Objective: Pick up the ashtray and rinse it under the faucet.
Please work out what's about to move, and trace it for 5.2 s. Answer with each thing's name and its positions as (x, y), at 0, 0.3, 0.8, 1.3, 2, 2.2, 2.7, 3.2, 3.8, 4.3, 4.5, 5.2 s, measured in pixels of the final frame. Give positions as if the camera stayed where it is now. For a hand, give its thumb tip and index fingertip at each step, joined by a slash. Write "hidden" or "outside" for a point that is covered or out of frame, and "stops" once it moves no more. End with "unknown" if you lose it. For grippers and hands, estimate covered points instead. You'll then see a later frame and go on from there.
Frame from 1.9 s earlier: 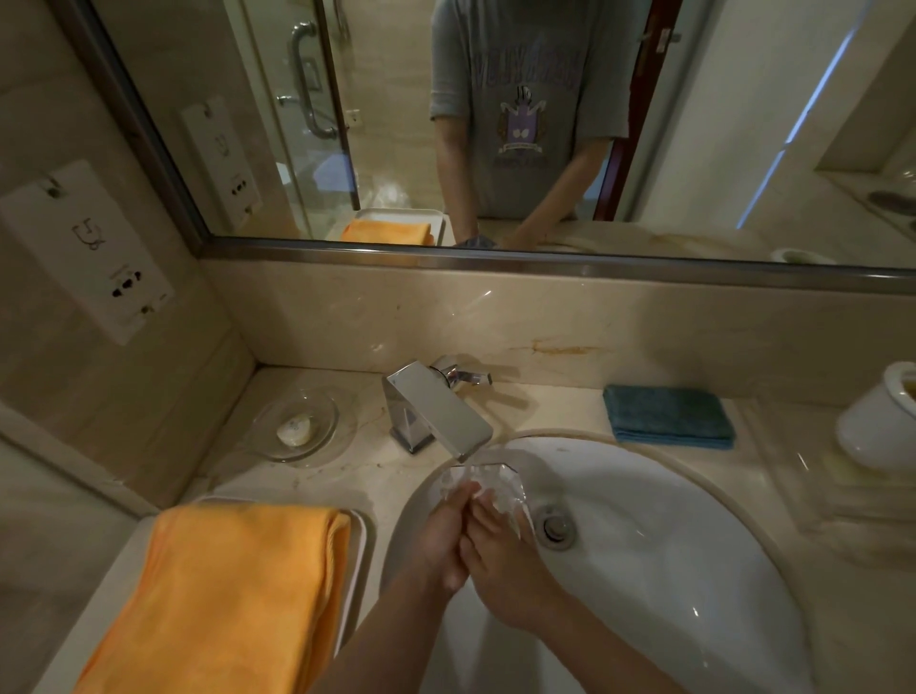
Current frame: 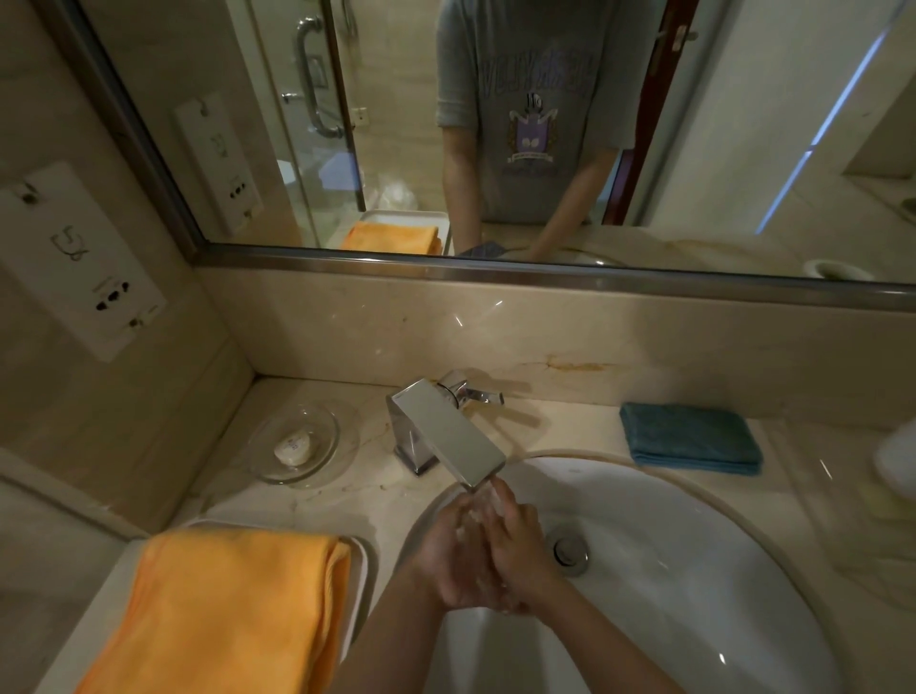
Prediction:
clear glass ashtray: (481, 544) (502, 572) (504, 570) (506, 558) (504, 548) (503, 545) (510, 547) (510, 548) (518, 566) (511, 543) (502, 526) (499, 564)
left hand: (492, 494)/(538, 529) (509, 526)/(518, 531) (500, 509)/(516, 522) (491, 523)/(506, 518) (470, 529)/(487, 516) (466, 520)/(493, 520) (500, 531)/(513, 508) (484, 559)/(507, 500) (497, 540)/(512, 541) (498, 512)/(511, 524) (484, 509)/(509, 527) (480, 513)/(482, 525)
right hand: (484, 503)/(487, 474) (496, 519)/(498, 521) (510, 541)/(505, 539) (510, 518)/(514, 513) (501, 545)/(498, 528) (504, 537)/(503, 518) (506, 525)/(502, 510) (511, 534)/(505, 517) (518, 529)/(502, 521) (488, 505)/(506, 506) (499, 502)/(504, 486) (493, 551)/(488, 528)

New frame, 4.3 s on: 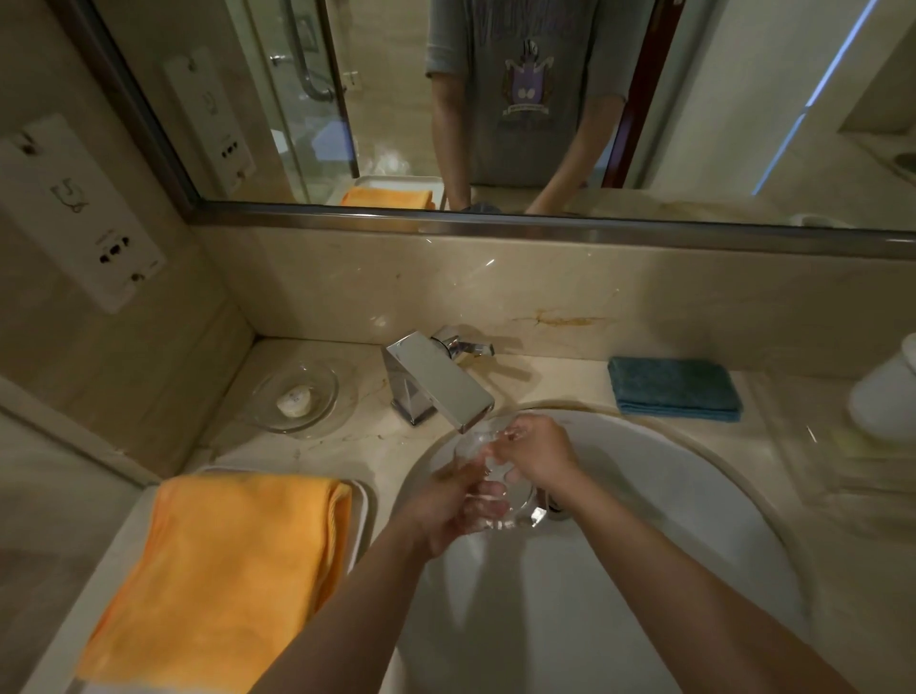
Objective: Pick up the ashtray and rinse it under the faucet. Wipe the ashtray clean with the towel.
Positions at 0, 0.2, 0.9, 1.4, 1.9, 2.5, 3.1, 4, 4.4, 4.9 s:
clear glass ashtray: (501, 482) (493, 469) (489, 501) (494, 502) (489, 484) (491, 490) (473, 490) (498, 531) (518, 505) (518, 550)
left hand: (489, 454)/(500, 465) (476, 453)/(499, 468) (472, 456)/(474, 467) (463, 449)/(486, 467) (456, 452)/(482, 466) (499, 482)/(497, 465) (460, 477)/(467, 454) (448, 544)/(484, 494) (472, 497)/(514, 473) (494, 535)/(509, 506)
right hand: (480, 449)/(496, 449) (490, 447)/(495, 434) (484, 490)/(480, 469) (484, 466)/(474, 464) (503, 453)/(516, 446) (514, 472)/(502, 485) (498, 365)/(492, 330) (550, 488)/(531, 475) (578, 563)/(545, 490) (516, 532)/(507, 500)

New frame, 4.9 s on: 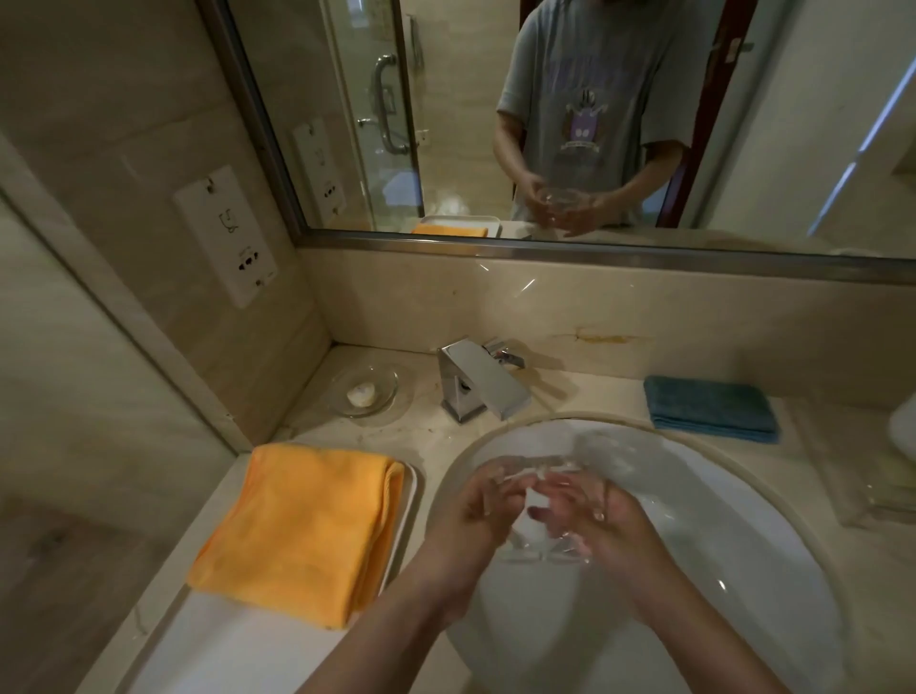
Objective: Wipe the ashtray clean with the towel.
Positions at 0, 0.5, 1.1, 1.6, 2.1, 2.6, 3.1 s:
clear glass ashtray: (544, 511) (594, 476) (439, 552) (375, 504) (363, 460) (386, 449) (385, 443)
orange towel: (305, 531) (305, 531) (305, 523) (281, 524) (286, 512) (285, 506) (287, 500)
left hand: (524, 494)/(537, 469) (342, 571)/(350, 546) (287, 549)/(303, 540) (349, 509)/(364, 506) (363, 473)/(375, 416) (359, 435)/(378, 431) (371, 451)/(389, 415)
right hand: (544, 499)/(537, 472) (582, 461)/(591, 450) (438, 546)/(439, 513) (363, 458)/(360, 457) (351, 428)/(360, 415) (408, 412)/(368, 414) (396, 412)/(367, 396)

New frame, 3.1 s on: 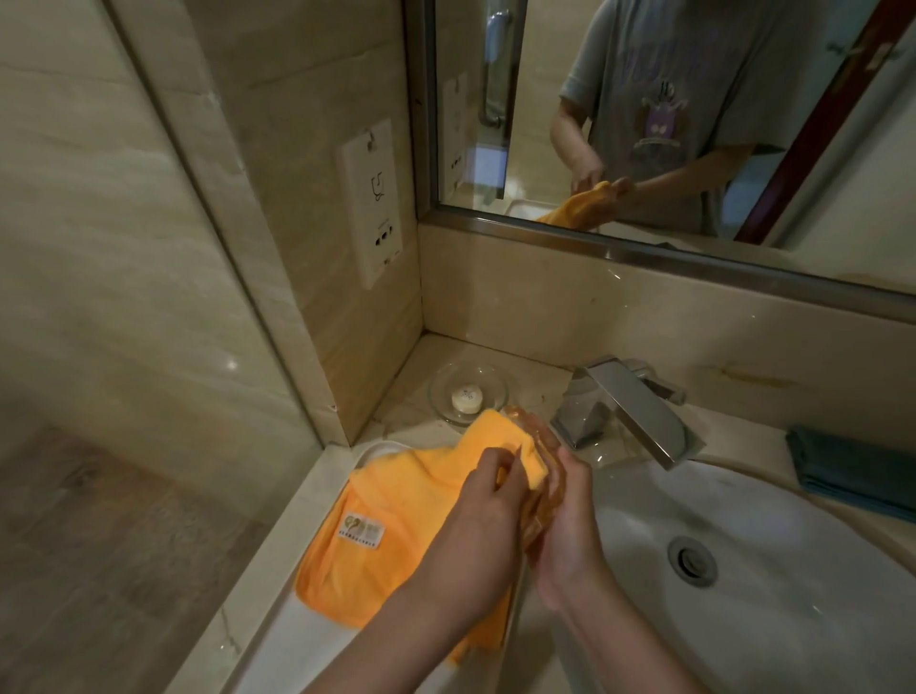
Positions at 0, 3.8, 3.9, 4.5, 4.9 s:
clear glass ashtray: (537, 479) hidden hidden hidden (516, 469)

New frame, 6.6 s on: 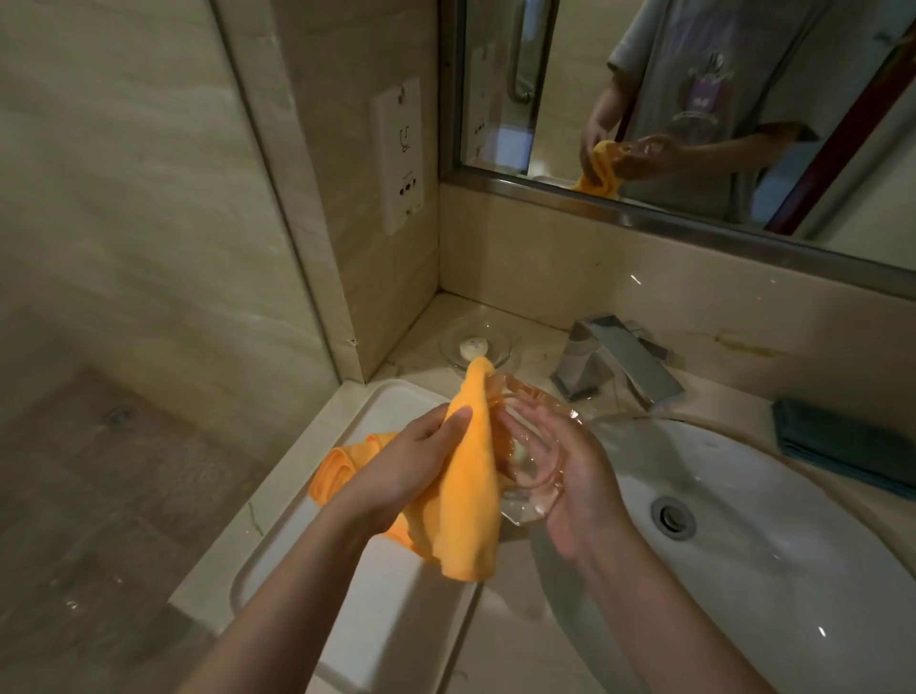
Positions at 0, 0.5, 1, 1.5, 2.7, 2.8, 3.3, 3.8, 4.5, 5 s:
clear glass ashtray: (521, 449) (534, 445) (528, 429) (530, 417) (556, 379) (556, 374) (537, 385) (530, 402) (530, 407) (531, 370)
orange towel: (451, 486) (453, 489) (455, 470) (453, 454) (477, 474) (480, 471) (454, 449) (460, 447) (463, 452) (468, 456)
left hand: (472, 399)/(492, 420) (470, 417)/(488, 430) (467, 389)/(479, 407) (451, 371)/(463, 385) (468, 385)/(503, 398) (467, 376)/(505, 393) (474, 340)/(481, 352) (491, 335)/(483, 357) (477, 337)/(478, 328) (471, 366)/(482, 367)
right hand: (528, 410)/(504, 393) (526, 395)/(506, 385) (515, 387)/(503, 374) (533, 380)/(513, 366) (558, 338)/(549, 327) (560, 336)/(554, 320) (534, 362)/(523, 365) (524, 386)/(525, 389) (527, 396)/(523, 395) (535, 363)/(524, 359)

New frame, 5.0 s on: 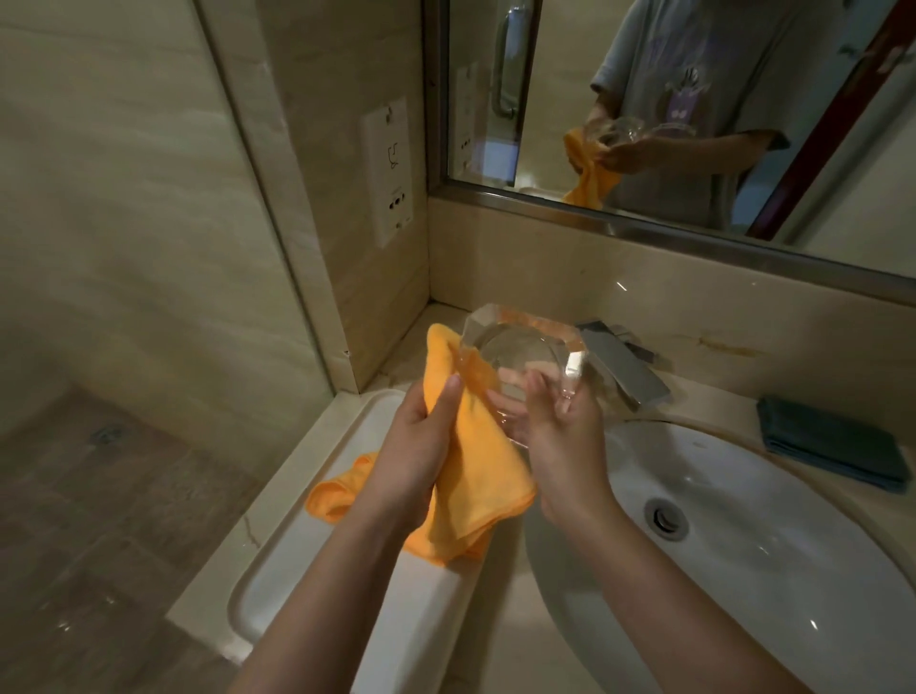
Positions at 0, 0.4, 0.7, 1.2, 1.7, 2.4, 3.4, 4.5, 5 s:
clear glass ashtray: (521, 375) (524, 394) (525, 405) (509, 441) (498, 470) (510, 466) (512, 477) (521, 468) (519, 460)
orange towel: (462, 461) (445, 461) (457, 471) (448, 488) (435, 506) (432, 485) (443, 510) (455, 510) (458, 513)
left hand: (463, 372)/(474, 373) (485, 376)/(479, 389) (488, 390)/(482, 399) (461, 423)/(472, 421) (463, 429)/(478, 433) (428, 407)/(447, 412) (467, 433)/(460, 455) (456, 453)/(476, 460) (469, 454)/(481, 463)
right hand: (524, 368)/(514, 364) (521, 390)/(517, 382) (523, 394)/(519, 392) (490, 435)/(510, 416) (501, 449)/(492, 450) (519, 440)/(504, 439) (512, 458)/(503, 459) (533, 455)/(527, 452) (527, 450)/(524, 445)

